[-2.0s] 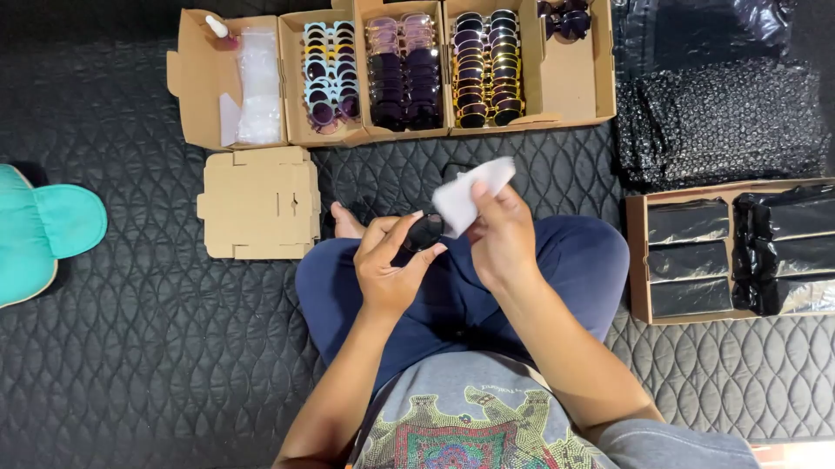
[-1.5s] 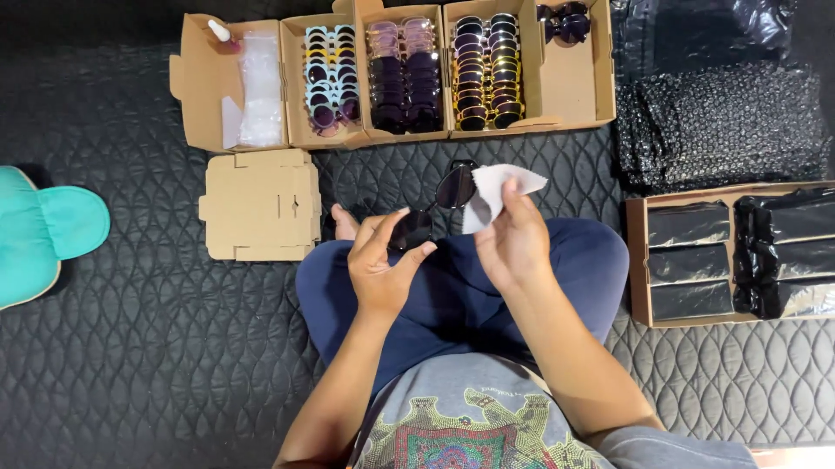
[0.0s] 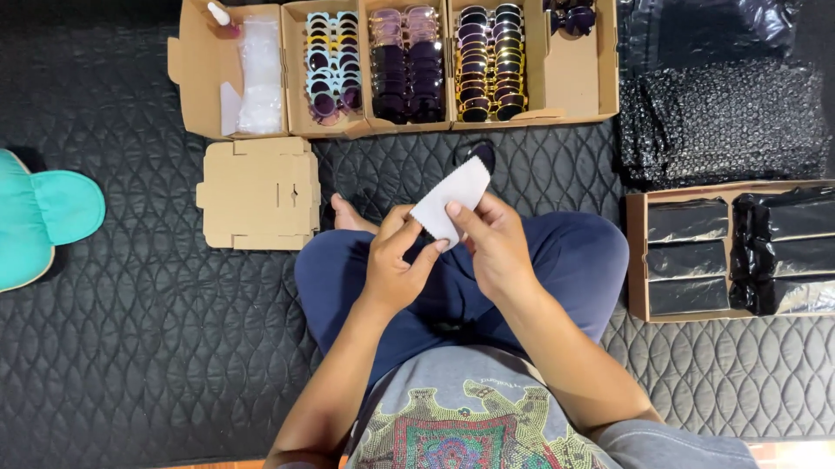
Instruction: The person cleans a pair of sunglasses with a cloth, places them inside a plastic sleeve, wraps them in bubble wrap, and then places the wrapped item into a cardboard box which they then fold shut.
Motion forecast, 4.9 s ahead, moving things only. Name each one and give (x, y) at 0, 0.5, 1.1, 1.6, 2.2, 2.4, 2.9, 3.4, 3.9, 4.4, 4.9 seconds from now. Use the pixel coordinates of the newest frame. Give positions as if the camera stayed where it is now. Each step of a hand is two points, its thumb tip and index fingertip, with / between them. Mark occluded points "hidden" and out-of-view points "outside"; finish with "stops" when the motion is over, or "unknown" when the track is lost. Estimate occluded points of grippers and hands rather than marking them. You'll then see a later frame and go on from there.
white cleaning cloth: (451, 199) (434, 217) (446, 204) (450, 205) (439, 222) (451, 205) (447, 200) (436, 224) (440, 220) (432, 217) (479, 202)
left hand: (442, 238)/(435, 214) (432, 228)/(434, 232) (438, 236)/(432, 222) (431, 230)/(432, 213) (428, 232)/(428, 211) (435, 234)/(429, 206) (432, 233)/(432, 218) (427, 226)/(429, 212) (428, 232)/(433, 219) (436, 233)/(433, 221) (450, 243)/(432, 199)
right hand: (447, 203)/(447, 201) (425, 223)/(431, 206) (444, 199)/(438, 200) (443, 204)/(442, 213) (431, 229)/(436, 216) (442, 209)/(438, 201) (441, 199)/(444, 198) (422, 230)/(435, 217) (433, 224)/(443, 215) (423, 217)/(431, 215) (489, 188)/(460, 204)

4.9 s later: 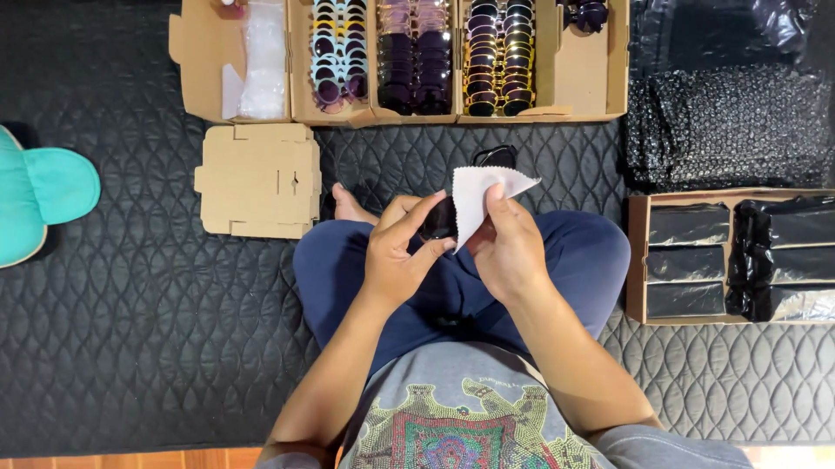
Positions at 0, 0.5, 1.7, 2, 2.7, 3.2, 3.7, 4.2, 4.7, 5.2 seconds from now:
black round sunglasses: (468, 191) (465, 192) (455, 185) (458, 190) (447, 189) (456, 194) (450, 194) (449, 198) (455, 199) (454, 203)
white cleaning cloth: (485, 197) (463, 205) (493, 198) (468, 202) (494, 197) (451, 227) (424, 246) (489, 221) (431, 239) (504, 213)
left hand: (454, 237)/(439, 192) (448, 236)/(438, 210) (441, 232)/(422, 187) (446, 235)/(432, 201) (432, 232)/(420, 197) (439, 235)/(429, 198) (421, 231)/(420, 201) (435, 240)/(423, 203) (430, 241)/(424, 208) (440, 248)/(426, 211)
right hand: (496, 184)/(466, 198) (456, 208)/(453, 202) (496, 196)/(481, 198) (462, 207)/(461, 202) (483, 198)/(493, 185) (464, 225)/(449, 217) (443, 244)/(423, 244) (511, 217)/(490, 203) (457, 237)/(433, 232) (517, 210)/(502, 219)

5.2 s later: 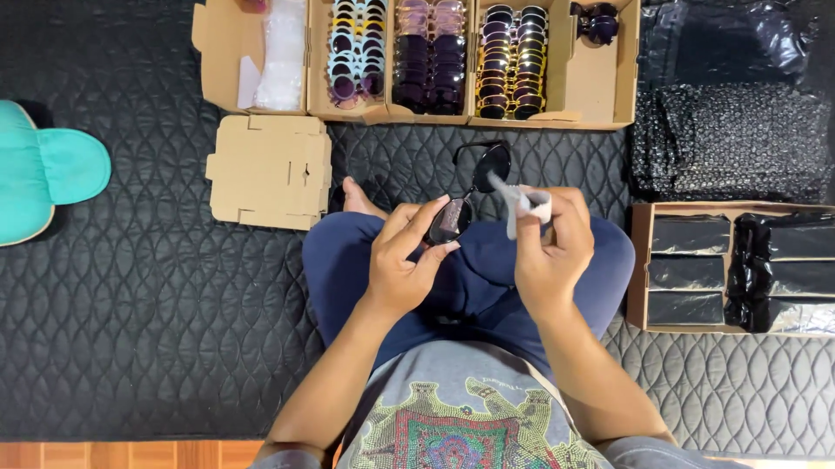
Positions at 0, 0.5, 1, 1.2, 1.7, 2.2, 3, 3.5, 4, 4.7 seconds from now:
white cleaning cloth: (521, 203) (443, 226) (442, 235) (516, 201) (461, 224) (450, 224) (502, 210) (468, 218) (467, 219) (459, 221)
left hand: (454, 238)/(443, 199) (442, 231)/(436, 201) (437, 229)/(436, 194) (453, 234)/(440, 195) (449, 228)/(440, 194) (439, 228)/(438, 195) (458, 233)/(442, 194) (454, 232)/(447, 197) stops
right hand: (533, 200)/(518, 209) (470, 225)/(447, 223) (472, 232)/(441, 230) (523, 201)/(531, 204) (475, 220)/(461, 212) (481, 222)/(451, 215) (506, 208)/(516, 204) (468, 218)/(482, 198) (456, 215)/(479, 204) (455, 215)/(481, 199)

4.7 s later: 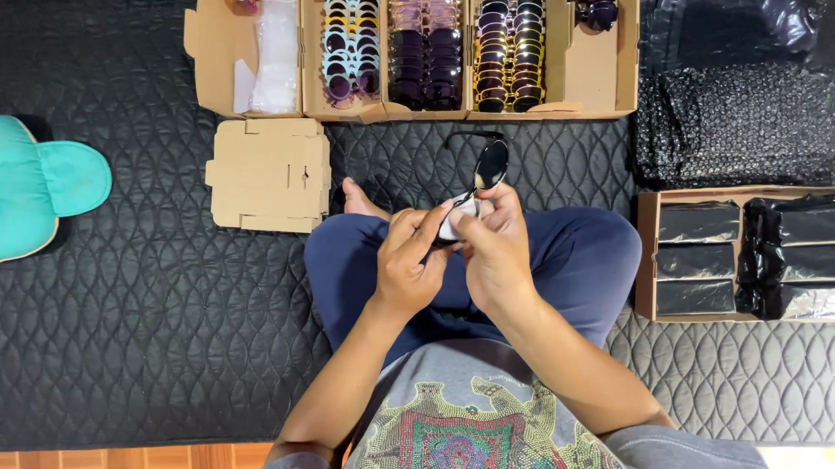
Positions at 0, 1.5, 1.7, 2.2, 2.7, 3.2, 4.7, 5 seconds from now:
black round sunglasses: (474, 193) (467, 195) (467, 196) (460, 196) (461, 192) (460, 190) (455, 193) (444, 186)
white cleaning cloth: (459, 219) (460, 219) (453, 224) (446, 225) (509, 213) (488, 228) (474, 206) (505, 209)
left hand: (451, 232)/(446, 205) (452, 236)/(441, 204) (449, 234)/(442, 202) (444, 233)/(436, 199) (451, 236)/(436, 200) (449, 235)/(435, 198) (450, 237)/(436, 209) (439, 234)/(415, 194)
right hand: (455, 214)/(482, 196) (462, 230)/(461, 226) (458, 233)/(456, 237) (450, 234)/(446, 237) (536, 206)/(547, 184) (484, 231)/(520, 207) (469, 212)/(499, 177) (511, 206)/(522, 199)

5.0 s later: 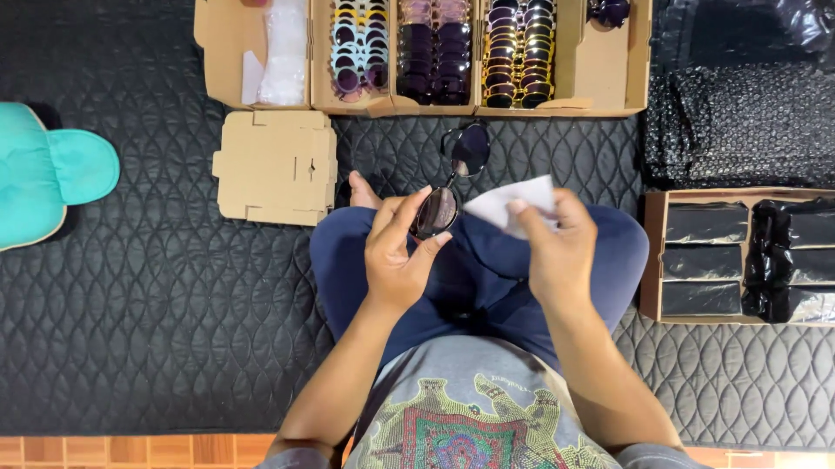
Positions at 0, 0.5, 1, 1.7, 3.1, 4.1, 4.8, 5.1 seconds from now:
black round sunglasses: (453, 180) (464, 190) (458, 188) (462, 205) (468, 206) (472, 210) (469, 208) (458, 198)
white cleaning cloth: (513, 205) (477, 196) (449, 220) (519, 164) (512, 201) (502, 190) (494, 188) (518, 190)
left hand: (446, 227)/(423, 186) (458, 240)/(439, 193) (443, 229)/(433, 194) (457, 242)/(435, 198) (467, 237)/(445, 203) (467, 243)/(450, 213) (466, 238)/(448, 202) (455, 233)/(433, 195)
right hand: (518, 202)/(530, 195) (477, 211)/(465, 203) (454, 246)/(447, 243) (527, 192)/(521, 188) (541, 191)/(514, 183) (490, 185)/(522, 159) (486, 178)/(515, 154) (527, 178)/(529, 171)

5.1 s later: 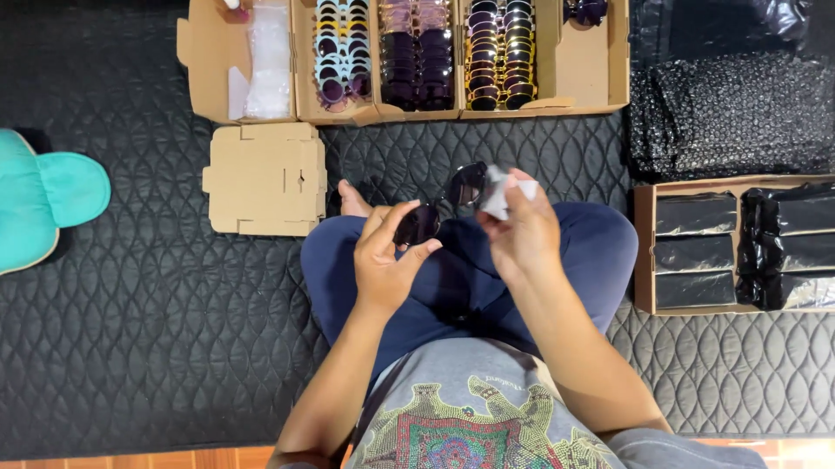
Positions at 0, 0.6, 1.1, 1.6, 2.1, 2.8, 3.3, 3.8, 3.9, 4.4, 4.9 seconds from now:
white cleaning cloth: (504, 193) (490, 193) (555, 177) (477, 222) (466, 228) (574, 170) (490, 195) (486, 202) (476, 210) (490, 189) (508, 185)
left hand: (440, 238)/(417, 202) (444, 245)/(421, 205) (431, 249)/(413, 209) (435, 249)/(418, 208) (436, 250)/(418, 211) stops
right hand: (511, 180)/(513, 173) (482, 191)/(492, 202) (559, 169)/(565, 173) (482, 214)/(479, 219) (468, 222)/(468, 224) (589, 162)/(583, 156) (490, 210)/(485, 207) (488, 220)/(489, 220) (480, 228)/(477, 225) (496, 204)/(486, 201) (514, 203)/(505, 198)

